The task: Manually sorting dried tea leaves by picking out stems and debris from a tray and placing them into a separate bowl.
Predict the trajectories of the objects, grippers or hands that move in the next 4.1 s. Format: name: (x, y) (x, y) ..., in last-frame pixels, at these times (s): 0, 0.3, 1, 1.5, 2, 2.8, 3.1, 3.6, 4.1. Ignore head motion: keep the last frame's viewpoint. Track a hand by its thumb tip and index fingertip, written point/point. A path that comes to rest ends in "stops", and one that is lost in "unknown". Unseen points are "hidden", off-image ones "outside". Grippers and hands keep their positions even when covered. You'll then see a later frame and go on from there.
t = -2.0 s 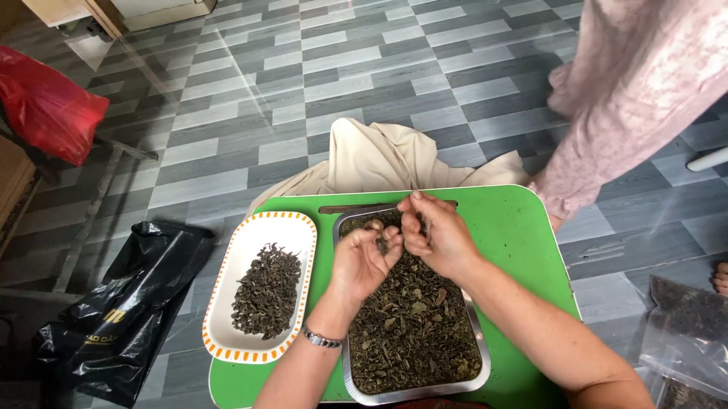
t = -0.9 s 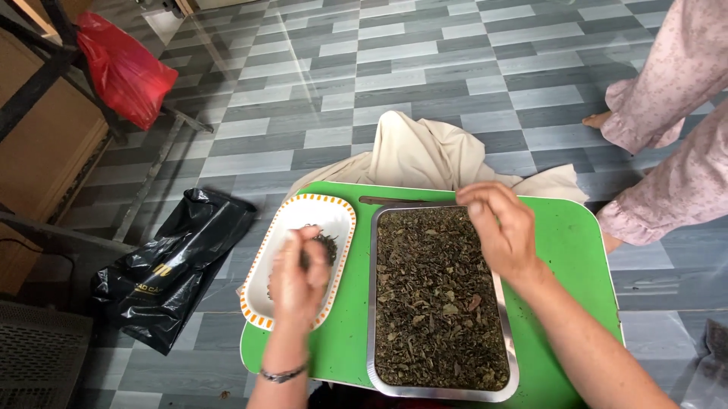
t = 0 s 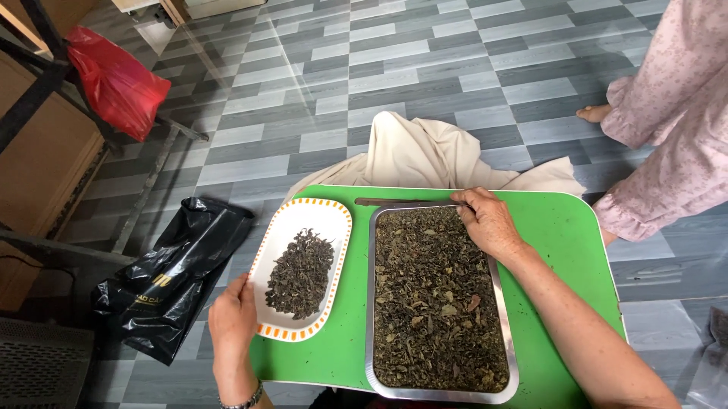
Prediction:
left hand: (246, 287)/(245, 278) (250, 302)/(241, 287) (409, 258)/(414, 257) (422, 259)/(421, 251) (422, 261)/(421, 255) (416, 239)/(413, 240) (417, 241)/(416, 243) (409, 240)/(415, 234) (398, 241)/(419, 234)
right hand: (463, 209)/(454, 198) (467, 213)/(457, 207) (449, 249)/(443, 249) (447, 246)/(445, 249) (455, 228)/(451, 224) (442, 252)/(442, 251) (446, 238)/(445, 240) (447, 225)/(439, 230) (447, 216)/(442, 198)

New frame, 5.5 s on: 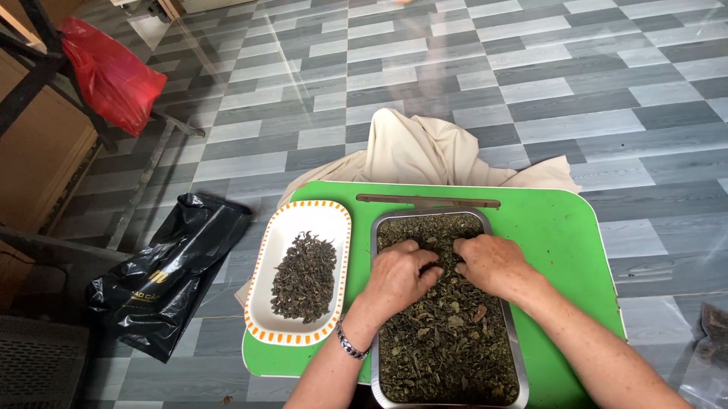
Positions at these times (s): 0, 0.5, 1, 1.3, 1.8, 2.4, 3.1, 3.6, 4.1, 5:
left hand: (433, 268)/(434, 260) (436, 271)/(438, 264) (438, 262)/(435, 256) (439, 263)/(434, 251) (438, 258)/(437, 253) (433, 252)/(434, 249) (430, 253)/(431, 249) (427, 257)/(429, 253) (423, 251)/(431, 243) (429, 273)/(433, 269)
right hand: (464, 267)/(464, 258) (452, 264)/(446, 261) (447, 255)/(440, 256) (450, 248)/(444, 252) (447, 250)/(446, 258) (451, 244)/(448, 253) (473, 219)/(469, 233) (475, 237)/(471, 243) (489, 279)/(486, 272) (468, 278)/(467, 276)

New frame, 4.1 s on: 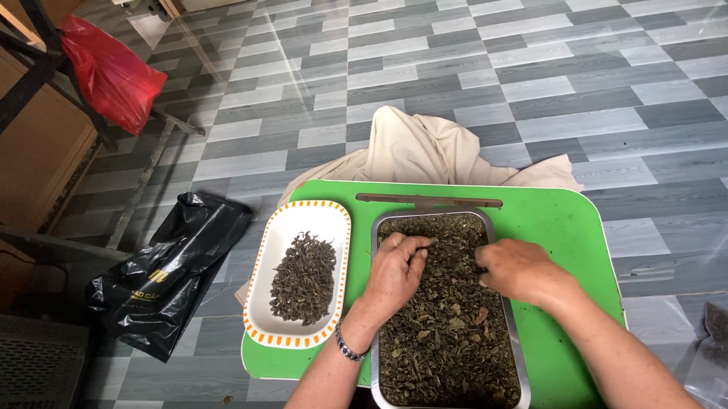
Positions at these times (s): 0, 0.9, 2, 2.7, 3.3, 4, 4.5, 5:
left hand: (422, 252)/(430, 244) (428, 274)/(432, 270) (422, 260)/(423, 252) (429, 271)/(432, 263) (435, 278)/(440, 271) (431, 276)/(439, 270) (437, 278)/(438, 274) (440, 280)/(440, 274)
right hand: (489, 279)/(486, 273) (468, 279)/(467, 277) (455, 266)/(449, 272) (458, 269)/(453, 273) (473, 241)/(467, 240) (458, 274)/(458, 283) (462, 269)/(452, 271) (473, 225)/(462, 243)

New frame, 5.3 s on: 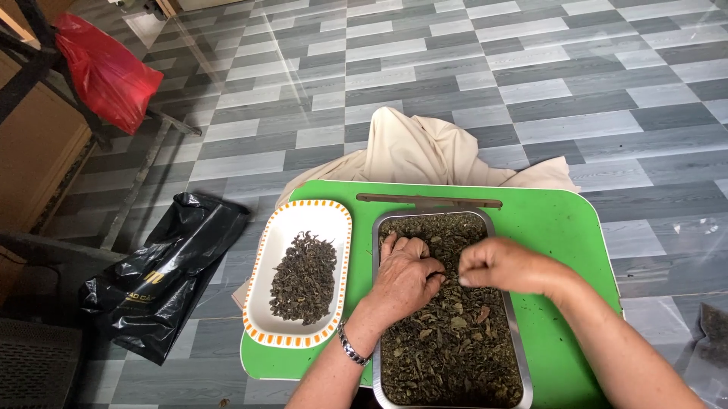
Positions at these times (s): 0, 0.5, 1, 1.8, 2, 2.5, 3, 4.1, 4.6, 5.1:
left hand: (439, 279)/(437, 273) (440, 276)/(436, 274) (435, 258)/(438, 261) (406, 244)/(413, 236) (408, 242)/(417, 237) (406, 236)/(414, 235) (429, 260)/(435, 261) (432, 282)/(429, 276) (440, 268)/(438, 272) (403, 245)/(410, 247)
right hand: (464, 276)/(463, 282) (467, 281)/(468, 289) (461, 247)/(457, 258) (481, 263)/(475, 270) (480, 287)/(480, 280) (443, 275)/(442, 277) (452, 252)/(453, 266) (464, 272)/(471, 281) (461, 236)/(454, 244) (468, 243)/(453, 249)

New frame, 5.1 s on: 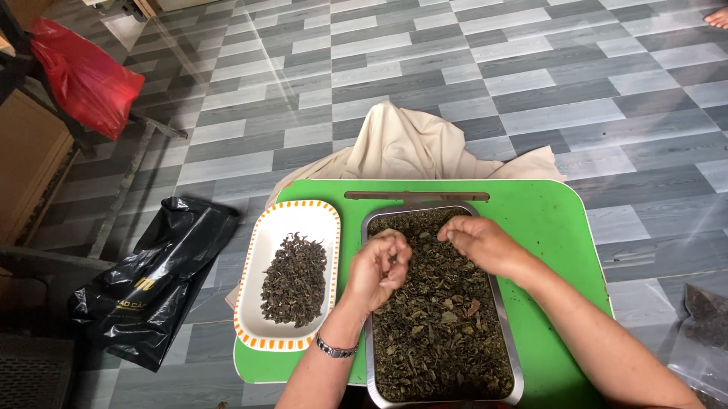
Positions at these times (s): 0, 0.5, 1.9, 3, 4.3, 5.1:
left hand: (392, 240)/(399, 241) (400, 236)/(414, 243) (390, 228)/(407, 234) (396, 231)/(411, 237) (406, 237)/(416, 244) (405, 236)/(416, 242)
right hand: (456, 235)/(442, 241) (452, 249)/(440, 252) (415, 279)/(398, 274) (419, 282)/(406, 280) (441, 237)/(441, 230) (436, 233)/(430, 238)

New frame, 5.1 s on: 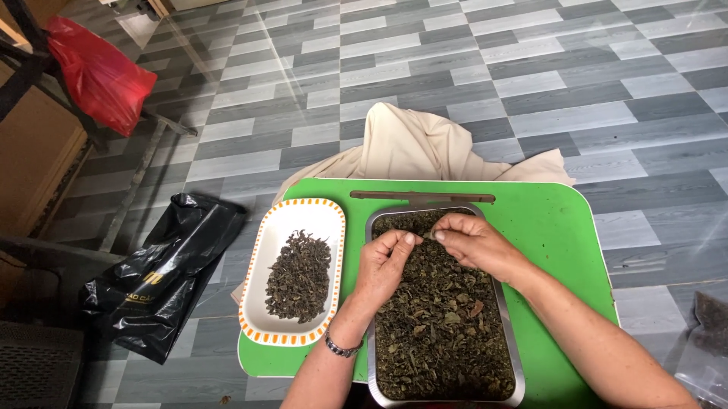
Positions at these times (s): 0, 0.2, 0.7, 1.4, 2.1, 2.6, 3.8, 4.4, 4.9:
left hand: (410, 236)/(421, 242) (399, 231)/(417, 238) (394, 229)/(407, 230) (434, 270)/(448, 272) (293, 252)/(317, 248) (220, 238)/(244, 232) (426, 255)/(421, 253) (426, 260)/(422, 251) (423, 248)/(426, 234)
right hand: (442, 232)/(436, 238) (446, 230)/(435, 235) (458, 215)/(453, 245) (399, 325)/(403, 318) (446, 282)/(446, 288) (456, 267)/(456, 271) (457, 249)/(446, 249) (447, 253)/(449, 255) (440, 243)/(436, 238)

